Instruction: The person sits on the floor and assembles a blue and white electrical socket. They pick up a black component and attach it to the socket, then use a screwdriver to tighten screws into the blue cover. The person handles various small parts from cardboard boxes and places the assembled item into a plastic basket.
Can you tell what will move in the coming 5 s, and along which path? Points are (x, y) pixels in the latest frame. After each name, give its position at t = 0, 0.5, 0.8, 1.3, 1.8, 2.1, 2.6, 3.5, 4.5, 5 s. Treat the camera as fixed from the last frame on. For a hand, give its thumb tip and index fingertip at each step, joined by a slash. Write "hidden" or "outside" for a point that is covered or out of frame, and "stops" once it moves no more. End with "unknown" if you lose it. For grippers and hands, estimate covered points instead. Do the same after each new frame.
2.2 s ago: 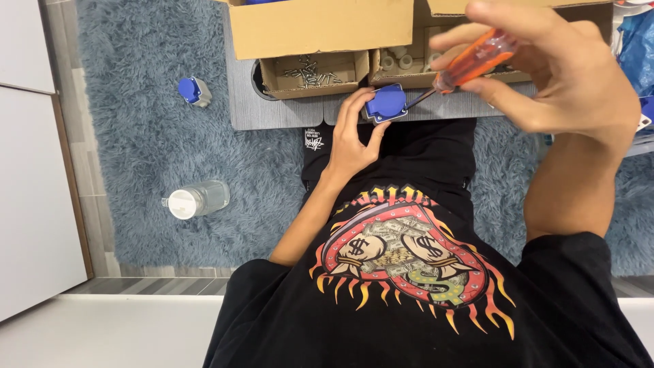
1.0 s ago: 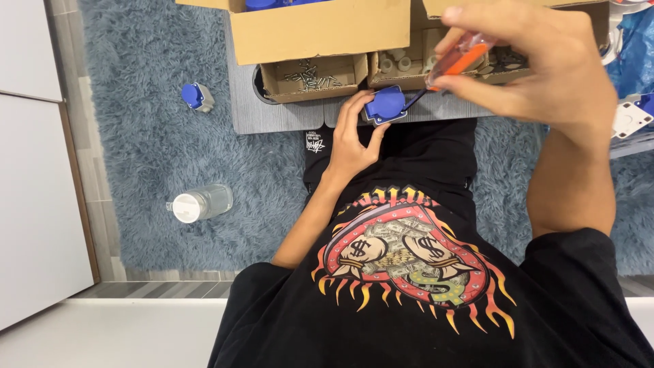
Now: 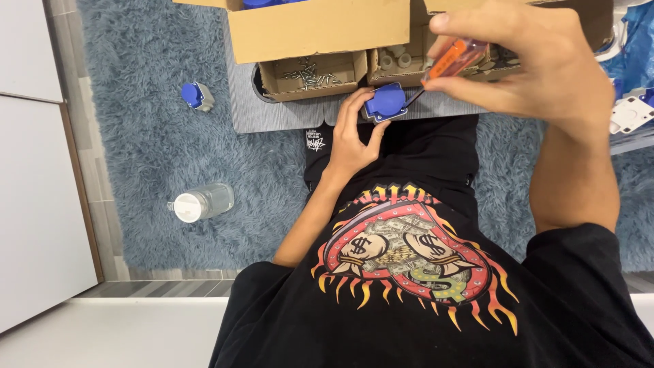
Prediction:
orange-handled screwdriver: (448, 64) (446, 66) (444, 72) (446, 69) (441, 71) (446, 70) (447, 78) (440, 64) (439, 71) (440, 74)
right hand: (425, 84)/(438, 24) (395, 96)/(441, 23) (448, 84)/(437, 27) (401, 99)/(438, 30) (425, 89)/(431, 40) (393, 98)/(440, 31) (457, 82)/(430, 45) (431, 86)/(421, 28) (444, 79)/(421, 38) (409, 80)/(433, 39)

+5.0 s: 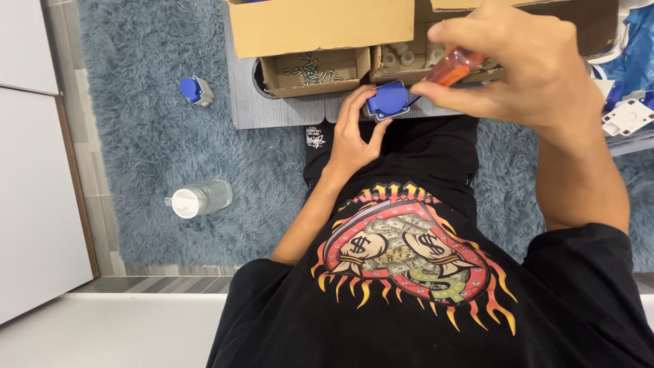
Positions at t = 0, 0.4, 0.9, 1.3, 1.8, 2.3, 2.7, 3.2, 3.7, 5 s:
orange-handled screwdriver: (448, 71) (448, 65) (455, 66) (460, 53) (458, 55) (445, 51) (512, 88) (379, 176) (405, 172) (405, 172)
blue and white electrical socket: (388, 100) (389, 100) (389, 101) (390, 101) (386, 101) (387, 102) (385, 103) (385, 104) (400, 140) (406, 135)
left hand: (388, 118)/(375, 92) (388, 118)/(375, 92) (388, 119)/(375, 93) (388, 118)/(375, 92) (388, 119)/(374, 93) (387, 120)/(373, 95) (385, 119)/(371, 94) (389, 121)/(374, 88) (398, 161)/(399, 118) (407, 164)/(395, 97)
right hand: (414, 76)/(440, 35) (415, 90)/(435, 30) (415, 82)/(437, 28) (448, 78)/(437, 19) (404, 92)/(443, 23) (418, 81)/(444, 31) (515, 90)/(572, 64) (366, 187)/(366, 174) (436, 132)/(417, 116) (416, 164)/(428, 117)

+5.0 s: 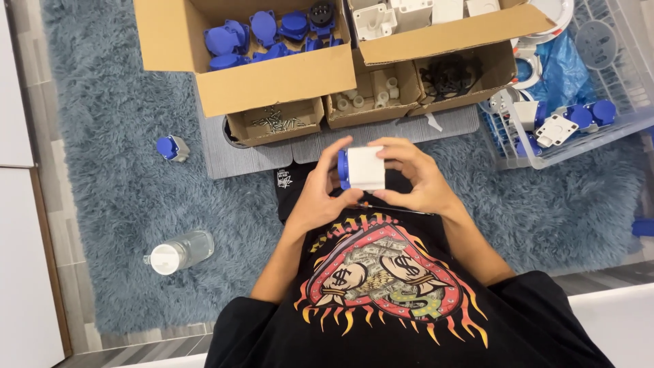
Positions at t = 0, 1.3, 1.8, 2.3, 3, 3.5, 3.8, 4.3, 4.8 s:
left hand: (366, 194)/(348, 137) (368, 198)/(348, 140) (372, 198)/(355, 150) (364, 190)/(353, 148) (354, 186)/(346, 141) (364, 208)/(350, 160) (366, 212)/(345, 150) (368, 199)/(353, 162) (351, 192)/(342, 148)
right hand: (375, 193)/(377, 151) (376, 185)/(373, 150) (387, 174)/(375, 137) (375, 189)/(372, 157) (368, 193)/(368, 146) (379, 192)/(377, 135) (374, 194)/(375, 148) (376, 190)/(368, 142) (372, 207)/(368, 158)

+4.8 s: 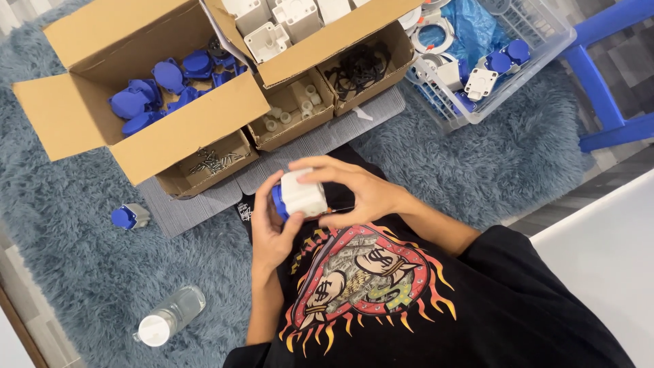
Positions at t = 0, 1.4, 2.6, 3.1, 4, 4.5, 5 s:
blue and white electrical socket: (299, 194) (285, 207) (265, 211) (258, 219) (356, 180) (498, 90) (453, 69)
left hand: (299, 211)/(279, 172) (300, 220)/(278, 171) (313, 213)/(287, 187) (310, 214)/(279, 179) (314, 220)/(279, 179) (325, 224)/(320, 200) (291, 215)/(283, 196)
right hand: (318, 222)/(296, 178) (313, 213)/(296, 186) (319, 205)/(294, 160) (314, 218)/(293, 178) (321, 209)/(306, 159) (437, 112)/(455, 68) unknown

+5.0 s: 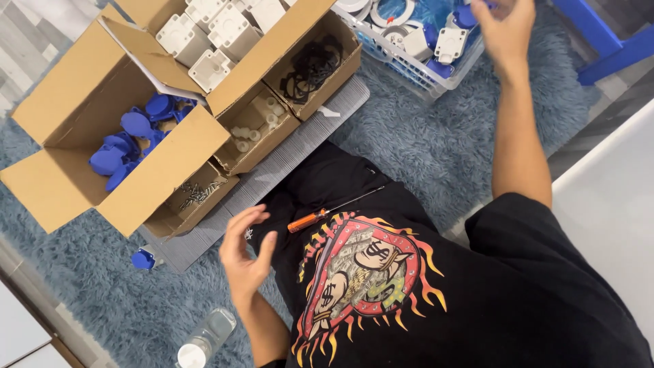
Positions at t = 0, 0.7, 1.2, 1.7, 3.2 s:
blue and white electrical socket: (364, 57) (289, 46) (289, 46) (289, 46) hidden
blue socket cover with black insert: (160, 107) (160, 107) hidden hidden (265, 180)
left hand: (271, 231)/(258, 213) (118, 150)/(86, 134) unknown

